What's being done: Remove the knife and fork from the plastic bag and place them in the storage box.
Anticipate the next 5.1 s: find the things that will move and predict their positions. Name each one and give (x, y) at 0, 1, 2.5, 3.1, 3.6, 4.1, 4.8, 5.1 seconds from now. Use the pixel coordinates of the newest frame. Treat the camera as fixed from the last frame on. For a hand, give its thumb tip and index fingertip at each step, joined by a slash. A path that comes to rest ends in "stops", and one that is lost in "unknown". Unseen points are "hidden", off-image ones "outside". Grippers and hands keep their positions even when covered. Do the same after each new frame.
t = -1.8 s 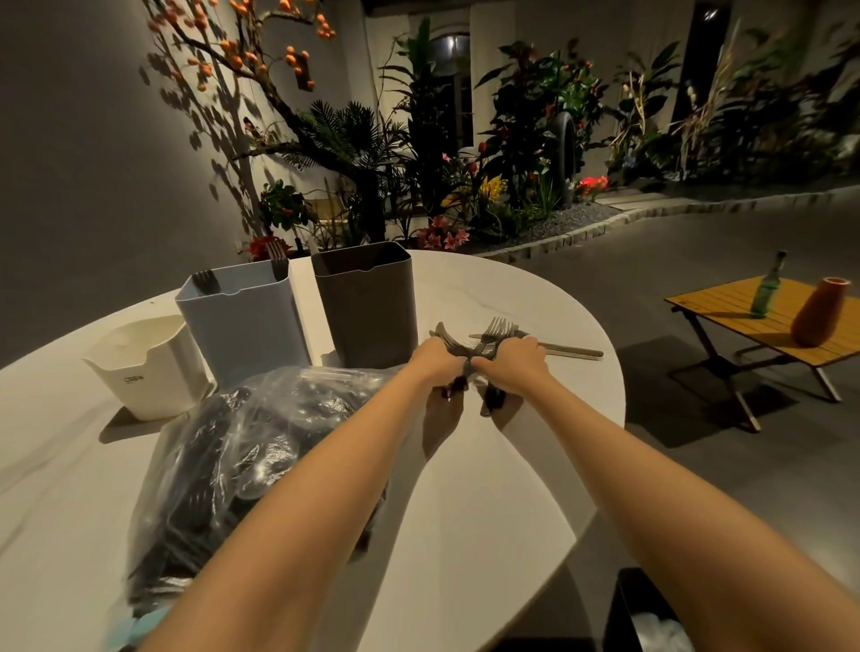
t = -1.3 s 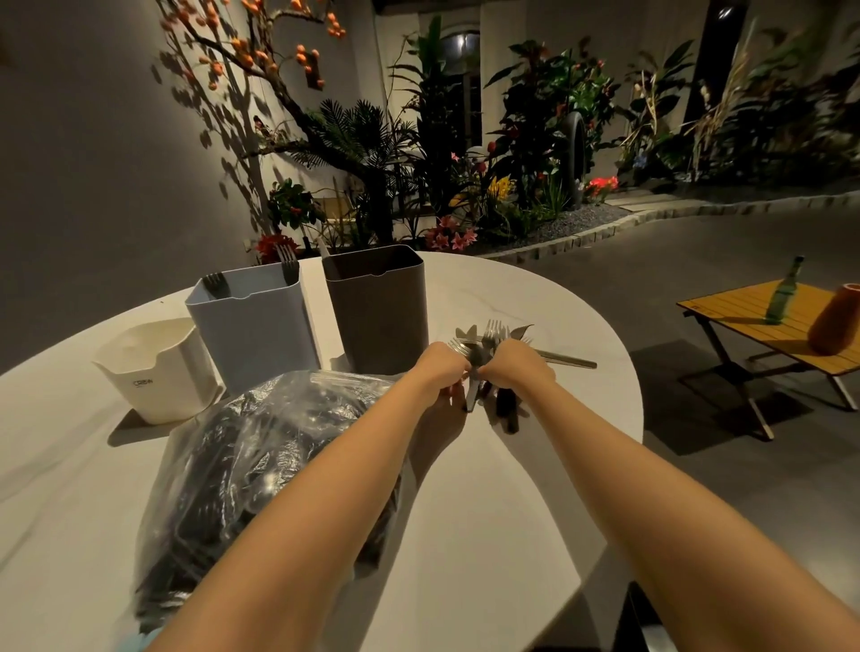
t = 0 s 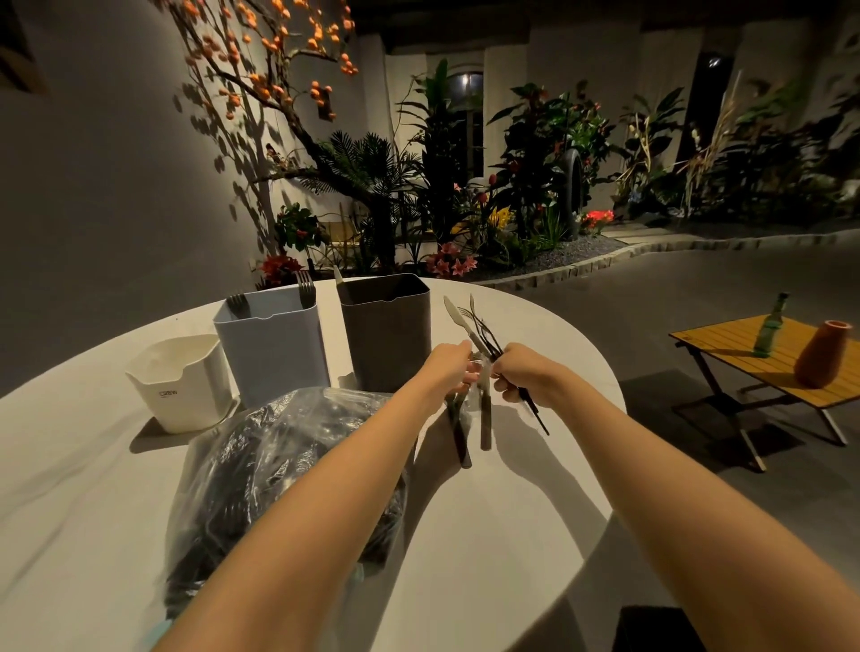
dark plastic knife: (481, 347) (375, 331) (370, 356) (367, 353) (352, 350) (349, 336) (385, 250) (366, 263)
bunch of dark plastic forks: (505, 370) (429, 393) (373, 360) (360, 354) (345, 351) (326, 349) (313, 327) (314, 317)
left hand: (464, 344)/(476, 360) (386, 330)/(402, 337) (383, 313)/(394, 333) (368, 321)/(380, 337) (362, 310)/(375, 325) (339, 304)/(356, 320) (323, 269)/(329, 294) (330, 268)/(338, 291)
right hand: (502, 371)/(494, 370) (404, 399)/(405, 406) (381, 334)/(385, 365) (381, 329)/(364, 337) (360, 323)/(357, 341) (349, 314)/(357, 336) (391, 238)/(374, 244) (373, 257)/(357, 266)

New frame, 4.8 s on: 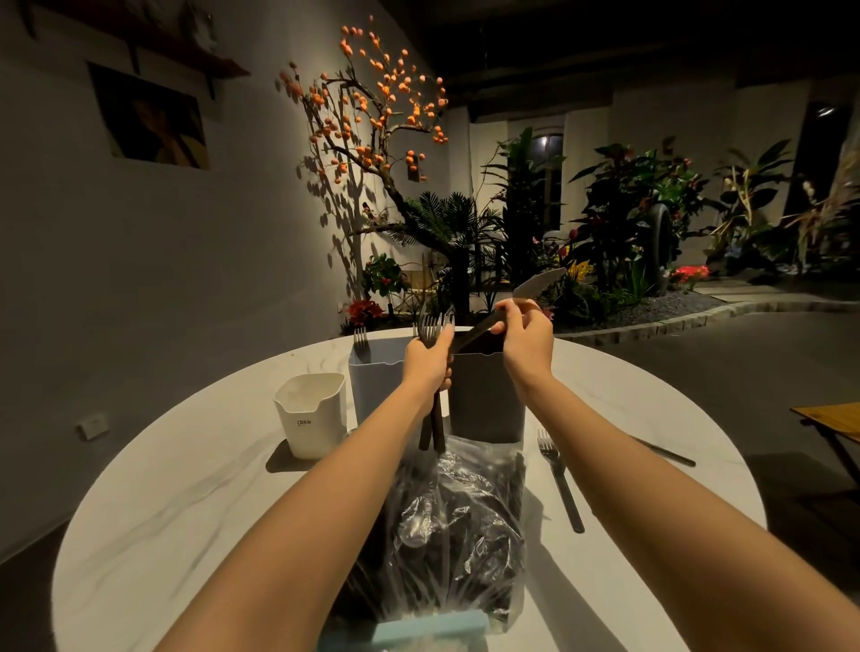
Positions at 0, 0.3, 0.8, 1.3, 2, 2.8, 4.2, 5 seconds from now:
dark plastic knife: (504, 311) (482, 320) (458, 349) hidden hidden hidden hidden hidden
bunch of dark plastic forks: (433, 376) (435, 367) (413, 374) (391, 378) (367, 327) (373, 335) hidden hidden
clear plastic spoon: hidden hidden hidden hidden hidden hidden (321, 372) (324, 392)
left hand: (447, 324)/(449, 347) (452, 324)/(458, 345) (443, 330)/(433, 353) (411, 358)/(417, 366) (380, 286)/(374, 301) (377, 306)/(387, 321) (319, 337)/(321, 348) (324, 375)/(315, 379)
right hand: (511, 301)/(494, 304) (490, 316)/(474, 322) (461, 352)/(465, 340) (401, 329)/(399, 337) (405, 325)/(403, 345) (417, 335)/(421, 350) (338, 366)/(323, 381) (329, 396)/(332, 404)

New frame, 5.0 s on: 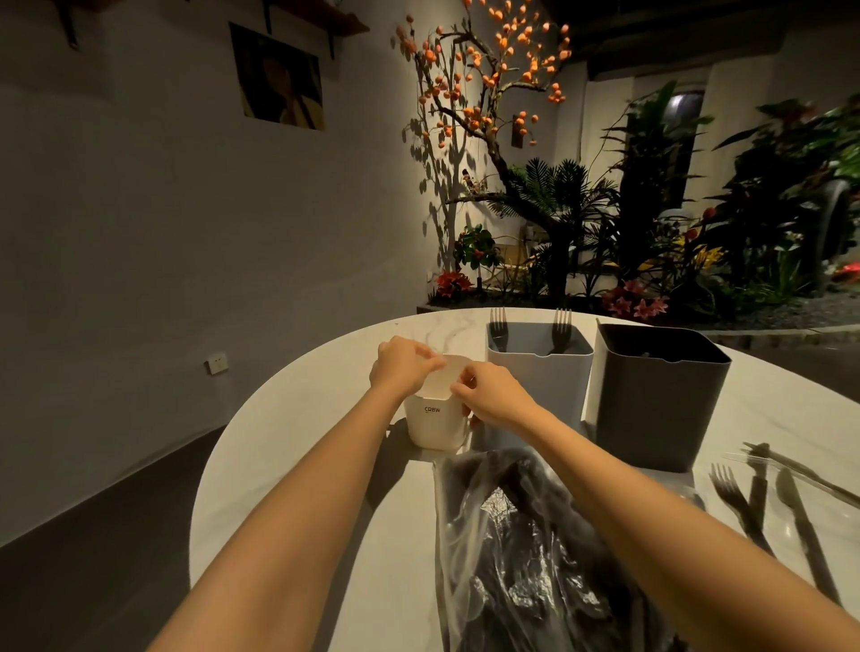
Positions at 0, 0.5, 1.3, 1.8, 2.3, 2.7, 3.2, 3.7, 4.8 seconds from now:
bunch of dark plastic knives: (800, 518) (800, 518) (800, 518) (800, 518) (800, 518) (803, 519) (816, 521) (812, 495) (843, 523)
dark plastic fork: (744, 511) (744, 511) (744, 511) (744, 511) (744, 511) (782, 526) (811, 532) hidden (848, 530)
left hand: (446, 356)/(434, 359) (457, 322)/(458, 337) (672, 383)/(663, 440) (776, 468)/(782, 489) (738, 493)/(728, 480) (727, 467)/(711, 461) (736, 474)/(729, 452) (720, 461)/(725, 462) (729, 454)/(729, 485)
right hand: (454, 382)/(457, 391) (478, 356)/(470, 365) (693, 411)/(682, 429) (820, 465)/(783, 470) (812, 490)/(843, 473) (733, 476)/(794, 479) (780, 489)/(800, 481) (796, 494)/(794, 477) (801, 487)/(795, 502)

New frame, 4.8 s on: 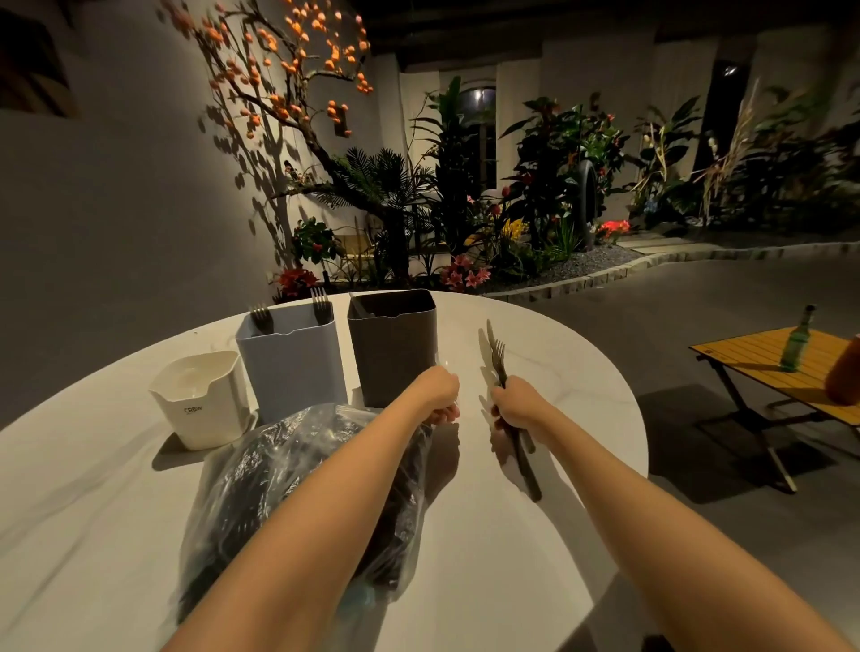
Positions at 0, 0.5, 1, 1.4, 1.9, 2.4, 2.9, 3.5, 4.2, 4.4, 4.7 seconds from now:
bunch of dark plastic knives: (507, 406) (453, 395) (418, 391) (412, 390) (398, 385) (391, 378) (381, 363) (376, 364) (325, 305) (313, 275) (326, 274)
dark plastic fork: (512, 410) (455, 412) (427, 422) (424, 422) (427, 423) (434, 425) (432, 417) (425, 415) (445, 397) (441, 367) (436, 357)
clear plastic spoon: (447, 383) (410, 345) (374, 340) (370, 338) (348, 342) (335, 339) hidden hidden hidden hidden hidden
clear plastic spoon: hidden hidden hidden hidden hidden hidden (403, 392) (398, 389) (418, 356) (419, 334) (412, 329)
left hand: (451, 379)/(454, 403) (418, 359)/(432, 368) (394, 336)/(400, 354) (392, 333)/(399, 353) (378, 331)/(383, 339) (365, 327)/(374, 340) (376, 331)/(389, 335) (368, 336)/(381, 344) (318, 292)/(335, 299) (307, 266)/(326, 268) (328, 268)/(341, 272)
right hand: (493, 390)/(493, 401) (430, 365)/(426, 387) (392, 375)/(384, 393) (387, 380)/(381, 402) (383, 378)/(371, 410) (392, 384)/(383, 414) (392, 370)/(382, 393) (389, 371)/(373, 397) (421, 346)/(415, 374) (420, 324)/(410, 354) (415, 319)/(406, 348)

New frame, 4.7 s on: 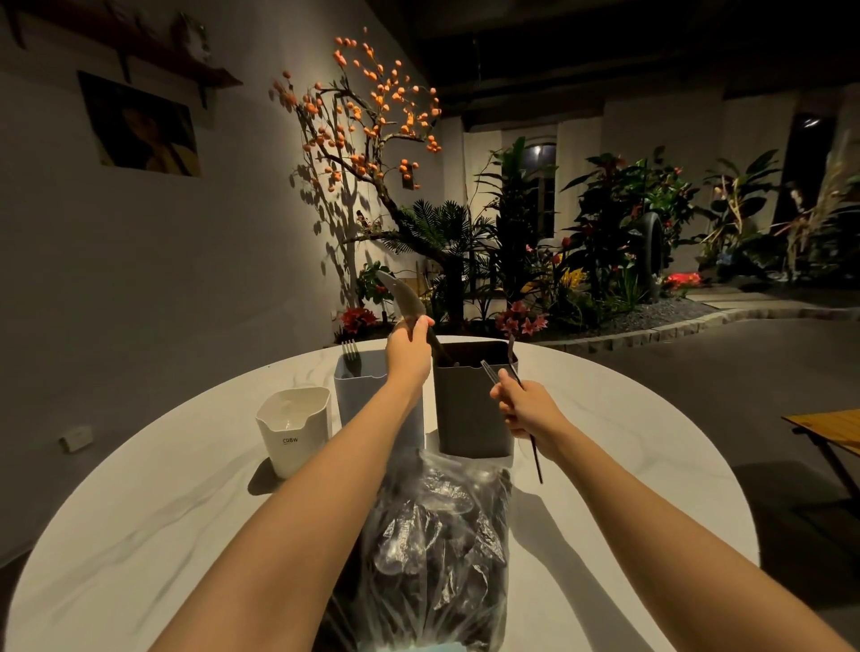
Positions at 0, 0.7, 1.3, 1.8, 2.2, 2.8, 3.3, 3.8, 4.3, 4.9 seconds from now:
dark plastic fork: (527, 413) (487, 415) (395, 388) (349, 334) (362, 350) hidden hidden hidden hidden hidden
clear plastic spoon: hidden (411, 338) (354, 348) (298, 311) (339, 335) hidden hidden (344, 396) (350, 409) (357, 425)
clear plastic spoon: (496, 380) (460, 385) (437, 378) (418, 373) (408, 377) (406, 378) (383, 386) (370, 386) (369, 394) (368, 404)
left hand: (420, 318)/(431, 322) (447, 339)/(448, 358) (370, 342)/(370, 362) (305, 309)/(317, 307) (363, 335)/(356, 334) (370, 389)/(391, 405) (374, 391)/(374, 408) (367, 382)/(374, 376) (335, 393)/(345, 402) (350, 388)/(379, 425)
right hand: (499, 372)/(490, 399) (457, 376)/(460, 403) (421, 375)/(427, 411) (419, 368)/(417, 395) (409, 369)/(404, 394) (402, 373)/(396, 381) (385, 375)/(377, 381) (371, 384)/(376, 389) (415, 369)/(391, 367) (371, 379)/(374, 388)

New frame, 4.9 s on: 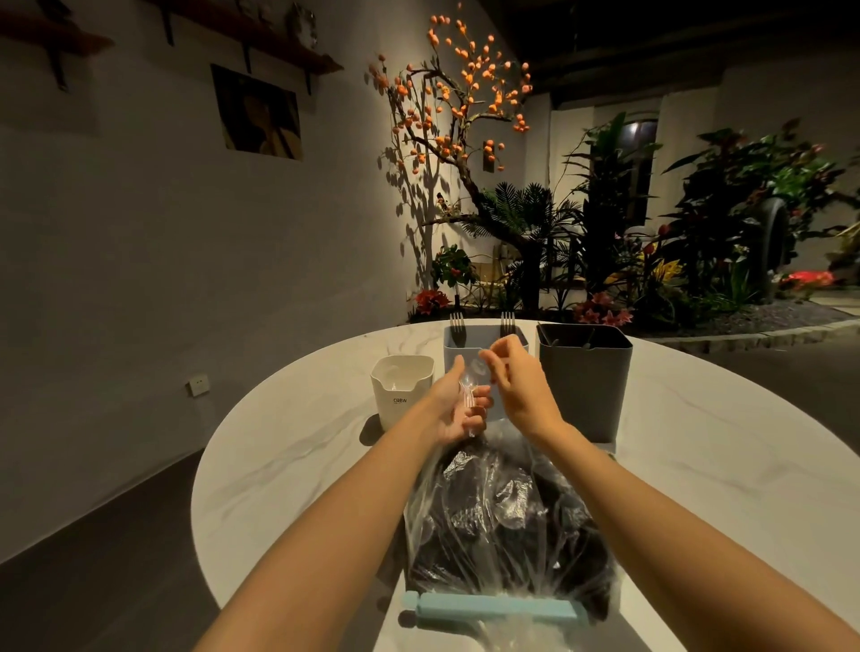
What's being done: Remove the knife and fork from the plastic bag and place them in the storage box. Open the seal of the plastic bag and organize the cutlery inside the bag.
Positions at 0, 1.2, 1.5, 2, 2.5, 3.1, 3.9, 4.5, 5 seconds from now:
clear plastic spoon: (466, 393) (424, 383) (402, 367) (383, 361) (391, 361) hidden hidden hidden hidden
clear plastic spoon: (478, 374) (433, 370) (429, 351) (398, 369) hidden hidden hidden hidden hidden
light blue sealing clip: (494, 609) (494, 609) (494, 609) (494, 609) (494, 609) (494, 609) (494, 609) (494, 609) (476, 582)
left hand: (460, 357)/(488, 394) (424, 357)/(438, 394) (383, 344)/(403, 359) (358, 346)/(377, 355) (370, 342)/(388, 353) (421, 348)/(440, 371) (451, 461)/(465, 500) (402, 511)/(399, 561) (434, 518)/(428, 534)
right hand: (485, 350)/(486, 359) (426, 368)/(428, 364) (434, 334)/(430, 335) (401, 361)/(396, 360) (406, 354)/(395, 357) (442, 361)/(445, 365) (486, 471)/(492, 501) (429, 616)/(449, 571) (432, 568)/(455, 561)

